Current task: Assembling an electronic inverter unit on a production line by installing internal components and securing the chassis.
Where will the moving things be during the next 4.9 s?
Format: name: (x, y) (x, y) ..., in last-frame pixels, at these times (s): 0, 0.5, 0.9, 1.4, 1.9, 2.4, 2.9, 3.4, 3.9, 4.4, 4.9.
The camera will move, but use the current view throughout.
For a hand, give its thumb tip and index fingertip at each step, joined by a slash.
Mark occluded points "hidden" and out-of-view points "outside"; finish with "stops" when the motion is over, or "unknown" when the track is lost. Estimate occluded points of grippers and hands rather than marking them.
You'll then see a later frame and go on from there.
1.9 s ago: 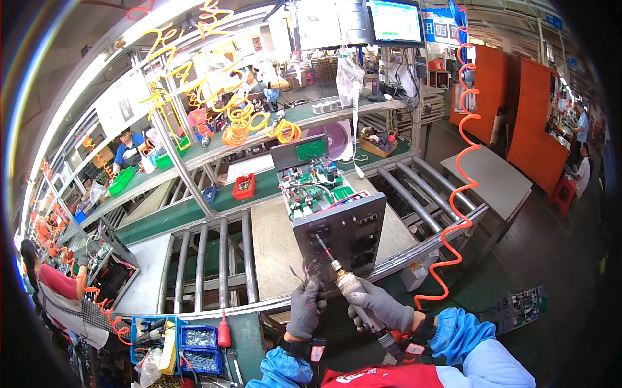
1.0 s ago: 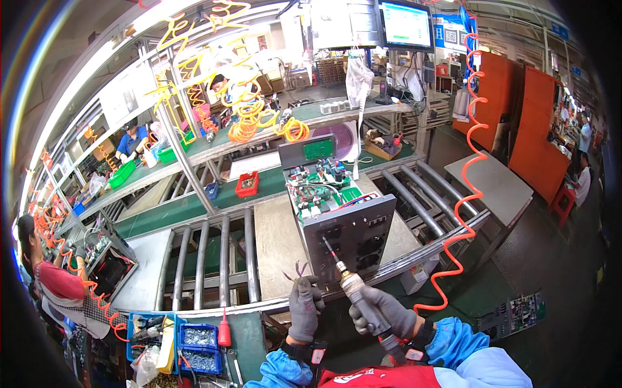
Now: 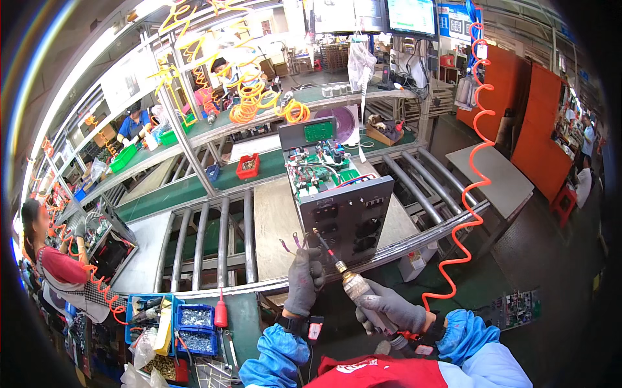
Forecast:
pneumatic screwdriver: (363, 296) (374, 298) (375, 286) (370, 272) (368, 279) (365, 275) (363, 276) (371, 318) (370, 319) (379, 304) (390, 285)
black power cord with three wire terminals: (300, 252) (322, 247) (329, 240) (332, 231) stops
left hand: (300, 249)/(319, 254) (320, 247)/(335, 251) (326, 238)/(343, 244) (324, 229)/(342, 233) (363, 312)/(369, 297) (372, 308)/(367, 303) (363, 308)/(364, 293) (304, 263)/(316, 263) (310, 262)/(321, 262) (317, 253)/(327, 251) (329, 222)/(326, 227)
right hand: (361, 299)/(351, 284) (372, 301)/(362, 286) (375, 285)/(365, 281) (369, 267)/(359, 269) (368, 261)/(357, 279) (366, 268)/(356, 274) (358, 270)/(354, 271) (367, 333)/(361, 308) (367, 334)/(361, 308) (387, 294)/(371, 307) (388, 286)/(378, 280)

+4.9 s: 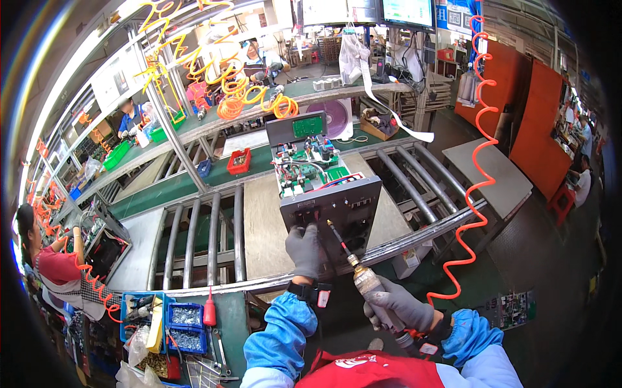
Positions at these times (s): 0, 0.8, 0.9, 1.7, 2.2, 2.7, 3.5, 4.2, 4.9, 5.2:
pneumatic screwdriver: (374, 293) (351, 284) (347, 279) (324, 290) (342, 330) (339, 337) (347, 323) (353, 301) (336, 288) (330, 282)
left hand: (314, 223)/(311, 228) (315, 228)/(316, 232) (313, 226)/(314, 230) (313, 224)/(317, 231) (298, 277)/(300, 267) (284, 272)/(293, 266) (288, 268)/(296, 262) (306, 233)/(306, 224) (305, 229)/(300, 227) (299, 224)/(272, 216)
right hand: (370, 295)/(362, 286) (349, 283)/(343, 279) (346, 280)/(340, 275) (329, 272)/(325, 277) (344, 334)/(342, 314) (343, 347)/(339, 320) (359, 317)/(345, 327) (353, 306)/(346, 291) (339, 289)/(334, 284) (335, 280)/(330, 280)

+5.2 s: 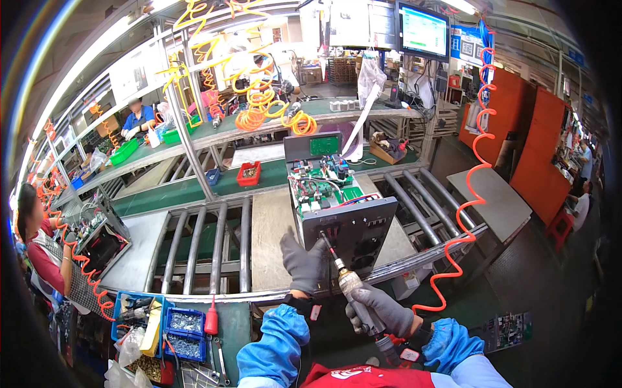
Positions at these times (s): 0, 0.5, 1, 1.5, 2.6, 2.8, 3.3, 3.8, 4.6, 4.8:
pneumatic screwdriver: (355, 292) (342, 295) (338, 306) (425, 259) (376, 193) (376, 193) (376, 193) hidden hidden hidden
open grey inverter chassis with circuit boards: (337, 209) (337, 209) (337, 209) (340, 205) (330, 202) (333, 203) (331, 202) (335, 204) (333, 216) (327, 229)
left hand: (316, 238)/(290, 228) (323, 238)/(304, 227) (324, 238)/(305, 227) (313, 247)/(297, 229) (315, 252)/(301, 239) (331, 253)/(315, 243) (351, 251)/(324, 249) (354, 222)/(346, 224) (262, 226)/(261, 221) (265, 263)/(262, 258)
right hand: (353, 292)/(346, 293) (349, 285)/(339, 297) (334, 306)/(335, 300) (418, 277)/(425, 256) (384, 243)/(375, 247) (388, 233)/(378, 234) (386, 222)/(383, 222) (401, 202)/(398, 200) (374, 272)/(385, 273) (387, 259)/(391, 258)

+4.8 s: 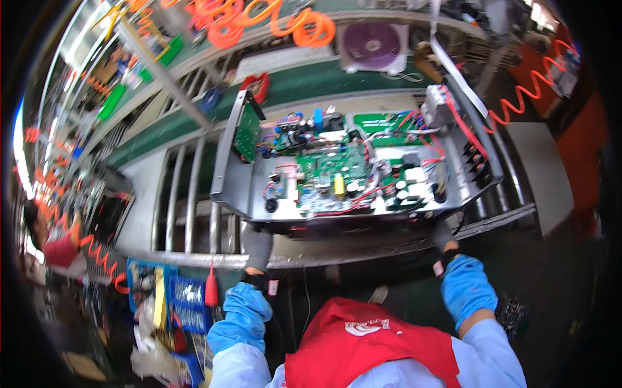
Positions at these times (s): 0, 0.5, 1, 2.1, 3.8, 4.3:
open grey inverter chassis with circuit boards: (350, 173) (346, 195) (335, 216) (343, 190) stops
left hand: (265, 226)/(262, 218) (271, 253)/(273, 247) (251, 281)/(251, 272) (284, 304)/(283, 305) outside outside
right hand: (420, 222)/(424, 218) (418, 227)/(420, 213) (431, 275)/(439, 268) (438, 193)/(437, 197) outside outside

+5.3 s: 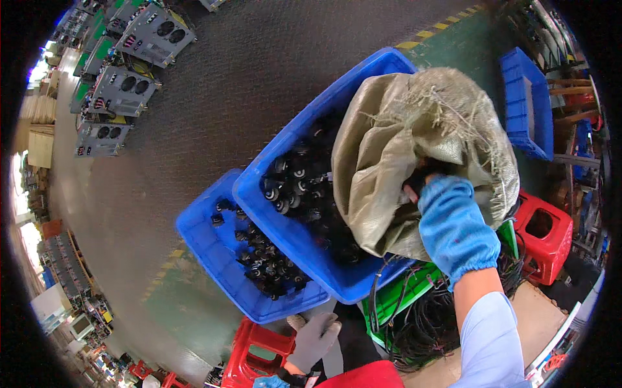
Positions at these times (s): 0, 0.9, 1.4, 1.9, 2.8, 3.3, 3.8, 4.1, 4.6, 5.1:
left hand: (336, 325)/(334, 319) (333, 344)/(330, 336) (339, 383)/(377, 371) outside outside unknown
right hand: (408, 154)/(409, 137) (415, 162)/(422, 143) outside/(381, 358) outside unknown

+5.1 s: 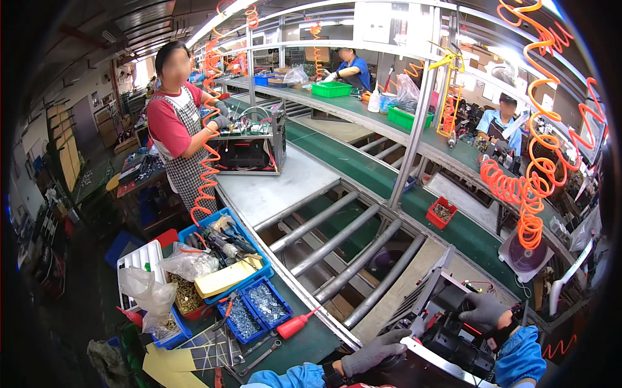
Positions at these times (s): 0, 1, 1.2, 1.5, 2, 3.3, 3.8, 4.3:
round black filter cap: (392, 361) (394, 360) (393, 361) (393, 359) (393, 354) (498, 331) stops
left hand: (405, 345)/(410, 332) (404, 347)/(408, 332) (404, 346)/(410, 332) (403, 346)/(408, 334) (408, 339)/(413, 335) (444, 356)/(448, 350) (446, 351)/(449, 347) (449, 348)/(450, 343)
right hand: (463, 316)/(467, 303) (458, 316)/(464, 305) (463, 305)/(477, 303) (466, 306)/(475, 301) (466, 304)/(481, 299) (492, 341)/(500, 323) (496, 325)/(507, 321) (495, 333)/(501, 326)

